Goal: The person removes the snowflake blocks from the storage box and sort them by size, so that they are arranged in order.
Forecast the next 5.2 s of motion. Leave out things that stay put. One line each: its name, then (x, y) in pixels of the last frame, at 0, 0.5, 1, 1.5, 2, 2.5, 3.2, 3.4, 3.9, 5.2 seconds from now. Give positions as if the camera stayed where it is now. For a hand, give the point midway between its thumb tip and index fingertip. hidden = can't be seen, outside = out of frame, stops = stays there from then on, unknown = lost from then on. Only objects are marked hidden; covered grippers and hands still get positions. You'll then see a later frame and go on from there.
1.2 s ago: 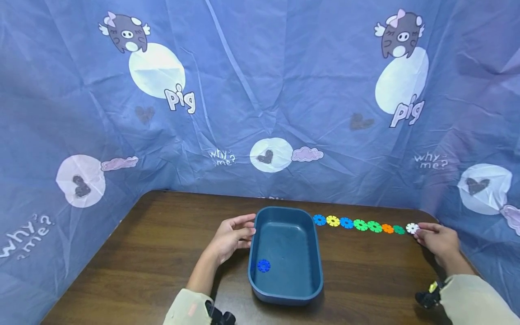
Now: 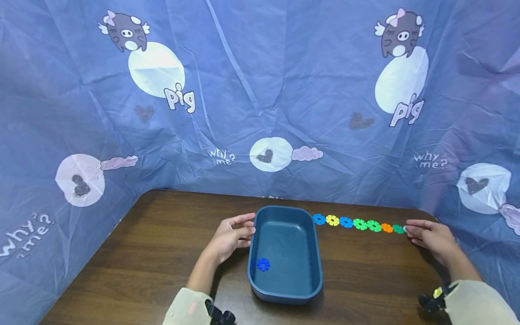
dark blue snowflake block: (263, 265) (263, 265) (263, 265) (263, 265) (263, 265) (265, 266) (269, 264) (273, 261) (284, 242) (369, 207)
right hand: (396, 224) (358, 210) (313, 219) (275, 239) (261, 255) (260, 261) (266, 255) (269, 253) (279, 232) (364, 202)

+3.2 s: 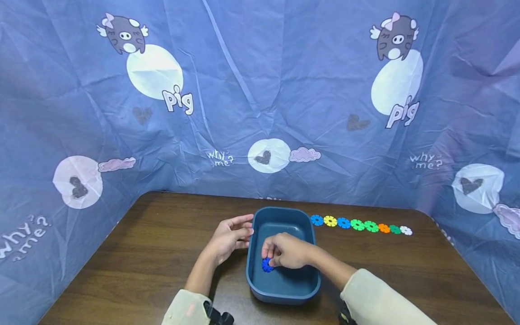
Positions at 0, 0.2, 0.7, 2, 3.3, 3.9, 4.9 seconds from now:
dark blue snowflake block: (267, 265) (271, 262) (282, 243) (366, 208) (418, 229) stops
right hand: (265, 256) (268, 253) (277, 233) (361, 203) (413, 229) stops

